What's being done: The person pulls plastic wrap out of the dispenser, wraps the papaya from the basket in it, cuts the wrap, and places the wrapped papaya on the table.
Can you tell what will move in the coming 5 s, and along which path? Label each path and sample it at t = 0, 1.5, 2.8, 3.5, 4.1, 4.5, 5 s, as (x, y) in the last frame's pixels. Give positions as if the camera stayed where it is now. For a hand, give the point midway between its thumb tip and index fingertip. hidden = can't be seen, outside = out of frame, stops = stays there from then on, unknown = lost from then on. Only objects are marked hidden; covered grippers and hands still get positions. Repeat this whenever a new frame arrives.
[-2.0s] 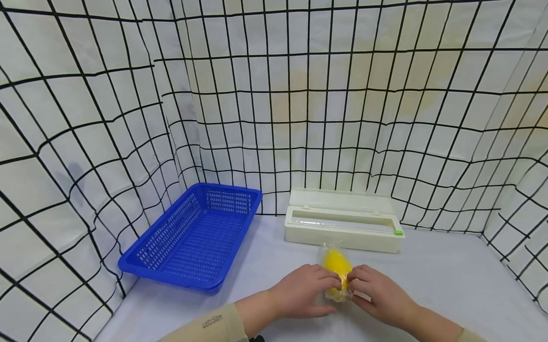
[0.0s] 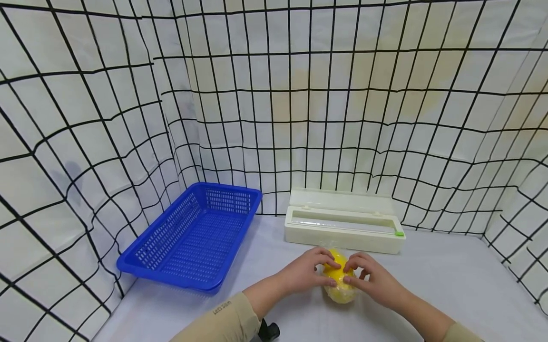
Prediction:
left hand: (327, 275) (322, 273) (320, 282) (311, 262) (313, 258) (310, 251) (310, 251)
right hand: (332, 275) (335, 269) (336, 265) (342, 268) (342, 268) (341, 271) (343, 274)

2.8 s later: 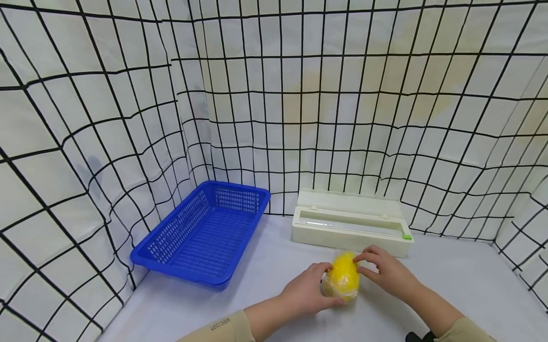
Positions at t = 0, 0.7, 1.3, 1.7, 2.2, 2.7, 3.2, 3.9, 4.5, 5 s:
left hand: (327, 282) (318, 262) (320, 258) (317, 251) (317, 251) (321, 260) (326, 263) (322, 270) (320, 297) (322, 296)
right hand: (343, 266) (349, 269) (349, 269) (348, 272) (350, 275) (344, 266) (343, 267) (352, 279) (347, 305) (347, 301)

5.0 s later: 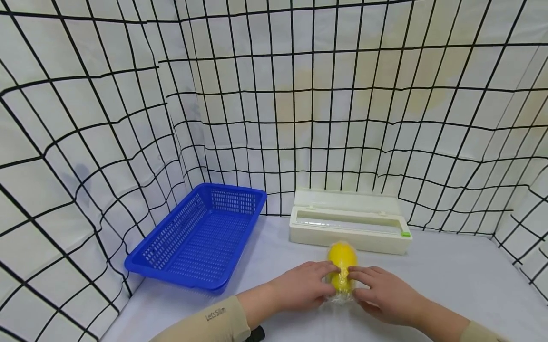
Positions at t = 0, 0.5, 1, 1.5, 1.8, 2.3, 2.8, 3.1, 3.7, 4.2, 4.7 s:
left hand: (320, 297) (320, 297) (322, 290) (322, 287) (322, 287) (323, 279) (321, 275) (327, 273) (329, 268) stops
right hand: (345, 301) (341, 294) (334, 298) (335, 291) (335, 290) (339, 283) (336, 279) (336, 273) (332, 265) stops

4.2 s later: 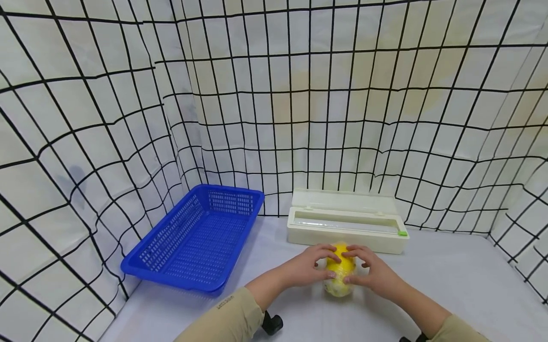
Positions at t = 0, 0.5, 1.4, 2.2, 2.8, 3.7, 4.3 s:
left hand: (328, 267) (329, 266) (327, 268) (328, 267) (309, 247) (310, 248) (310, 258)
right hand: (330, 265) (330, 266) (330, 266) (330, 264) (332, 264) (345, 265) (343, 269)

